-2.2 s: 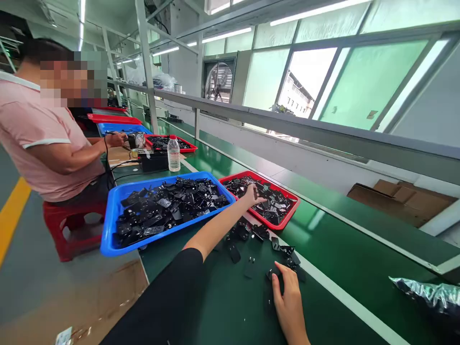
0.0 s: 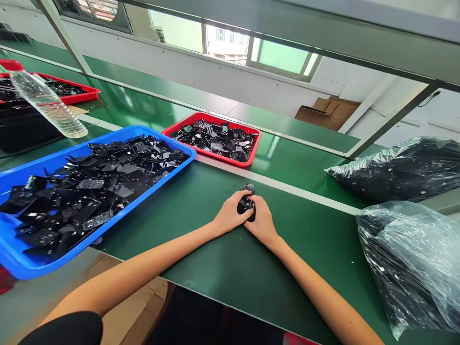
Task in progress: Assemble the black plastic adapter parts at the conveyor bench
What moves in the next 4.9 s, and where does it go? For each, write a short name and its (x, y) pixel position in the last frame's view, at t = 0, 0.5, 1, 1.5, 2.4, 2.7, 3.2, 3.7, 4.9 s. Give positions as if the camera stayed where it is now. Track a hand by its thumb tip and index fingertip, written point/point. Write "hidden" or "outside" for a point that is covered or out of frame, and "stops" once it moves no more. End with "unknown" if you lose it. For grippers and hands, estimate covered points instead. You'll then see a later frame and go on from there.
bunch of black plastic adapter parts: (247, 203) (241, 203) (246, 197) (225, 189) (240, 197) (240, 200) (239, 204) (235, 210) (234, 208)
black adapter plate with prongs: hidden hidden hidden hidden hidden hidden hidden (262, 178) (306, 163)
left hand: (251, 209)/(254, 193) (232, 187)/(238, 185) (241, 185)/(247, 187) (223, 175)/(233, 175) (232, 182)/(241, 186) (238, 186)/(247, 189) (242, 187)/(255, 190) (244, 191)/(254, 191) (239, 190)/(248, 188)
right hand: (246, 216)/(247, 198) (243, 198)/(244, 194) (251, 187)/(249, 182) (224, 185)/(221, 177) (248, 184)/(243, 180) (251, 181)/(249, 177) (259, 193)/(251, 187) (265, 182)/(258, 178) (311, 170)/(306, 156)

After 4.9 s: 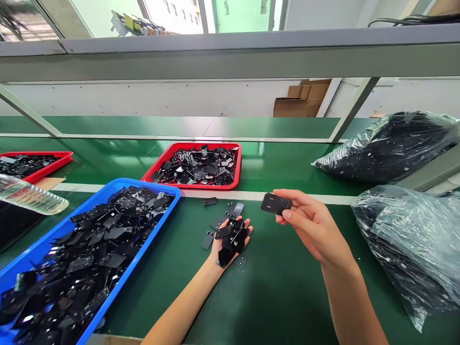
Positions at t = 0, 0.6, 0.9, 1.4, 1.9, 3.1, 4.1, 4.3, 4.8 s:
black adapter plate with prongs: (276, 204) (305, 213) (304, 214) (305, 216) (304, 216) hidden hidden hidden hidden
left hand: (231, 222)/(239, 219) (230, 220)/(240, 216) (230, 220)/(239, 216) (231, 220)/(239, 217) (231, 221)/(239, 217) (231, 222)/(241, 221) (237, 220)/(247, 225) (237, 221)/(248, 222) (237, 222)/(248, 221)
right hand: (283, 211)/(275, 196) (309, 192)/(305, 201) (321, 187)/(301, 186) (326, 189)/(306, 189) (326, 188)/(307, 191) (236, 216)/(234, 212) (243, 222)/(238, 225) (244, 216)/(241, 218) (241, 211)/(239, 212)

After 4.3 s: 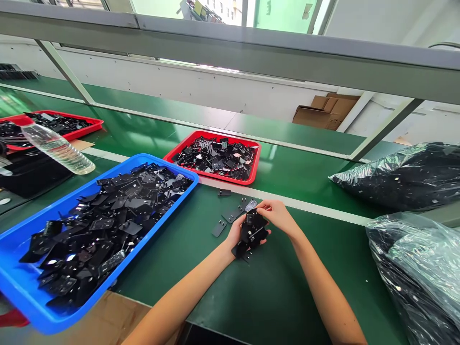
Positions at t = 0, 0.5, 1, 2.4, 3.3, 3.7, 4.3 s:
bunch of black plastic adapter parts: (252, 234) (250, 233) (250, 237) (248, 236) (244, 231) (242, 229) (242, 227)
black adapter plate with prongs: hidden (256, 210) (272, 214) (269, 212) (275, 206) (271, 201) (270, 197)
left hand: (251, 214)/(262, 217) (250, 215)/(262, 216) (250, 217)/(262, 218) (247, 218)/(254, 221) (244, 213)/(255, 211) (242, 212)/(252, 209) (241, 211)/(250, 208)
right hand: (259, 211)/(255, 212) (259, 205)/(256, 206) (270, 195)/(268, 196) (265, 204)/(266, 194) (286, 195)/(280, 188) (273, 199)/(277, 188) (276, 195)/(277, 186)

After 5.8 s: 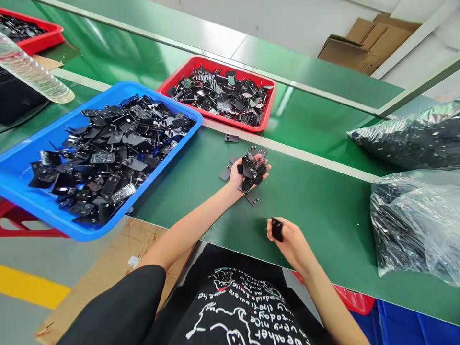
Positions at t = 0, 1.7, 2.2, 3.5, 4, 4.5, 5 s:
bunch of black plastic adapter parts: (252, 171) (241, 175) (248, 168) hidden hidden (254, 193) (252, 178)
black adapter plate with prongs: (277, 229) hidden (255, 197) hidden hidden hidden (289, 159)
left hand: (247, 157)/(261, 154) (238, 157)/(244, 157) (241, 156)/(252, 153) unknown
right hand: (279, 226)/(267, 225) (228, 159)/(222, 164) (252, 202)/(255, 196) (231, 172)/(236, 172) unknown

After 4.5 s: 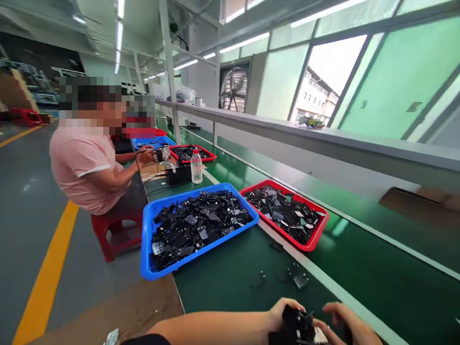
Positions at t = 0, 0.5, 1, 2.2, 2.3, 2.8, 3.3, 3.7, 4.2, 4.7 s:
bunch of black plastic adapter parts: (296, 327) (297, 301) (295, 299) (295, 306) (295, 305) (296, 303) (299, 306) (299, 305) stops
black adapter plate with prongs: hidden (349, 305) (341, 302) (337, 301) (336, 302) (334, 301) (327, 308) (328, 306) (338, 303) (364, 310)
left hand: (306, 296)/(324, 311) (303, 278)/(322, 287) (302, 275)/(317, 279) (304, 281)/(321, 291) (304, 281)/(321, 291) (303, 279)/(321, 290) (304, 284)/(321, 296) (304, 284)/(323, 303) (303, 281)/(320, 293) (305, 283)/(319, 289)

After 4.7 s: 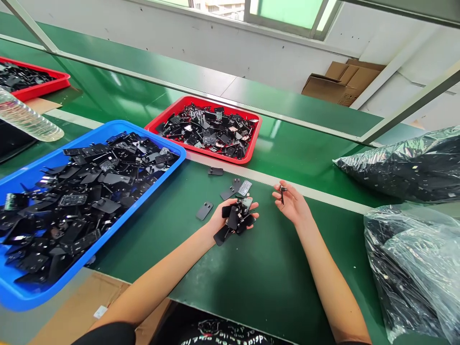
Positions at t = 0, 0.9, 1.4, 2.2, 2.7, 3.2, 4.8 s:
bunch of black plastic adapter parts: (236, 218) (236, 221) (236, 220) (248, 243) (251, 244) (254, 251) hidden
black adapter plate with prongs: (282, 195) (254, 189) (267, 197) (256, 204) (249, 208) (222, 219) (244, 243)
black adapter plate with printed label: (245, 188) (245, 188) (250, 196) (200, 218) (186, 222) stops
left hand: (240, 200)/(251, 198) (238, 202)/(251, 202) (237, 202)/(250, 202) (255, 216)/(271, 227) (258, 228)/(274, 234) (262, 227)/(275, 235) unknown
right hand: (286, 184)/(281, 183) (251, 191)/(246, 180) (258, 201)/(255, 196) (218, 217)/(217, 211) (243, 215)/(243, 209) (218, 228)/(214, 224) (241, 252)/(224, 250)

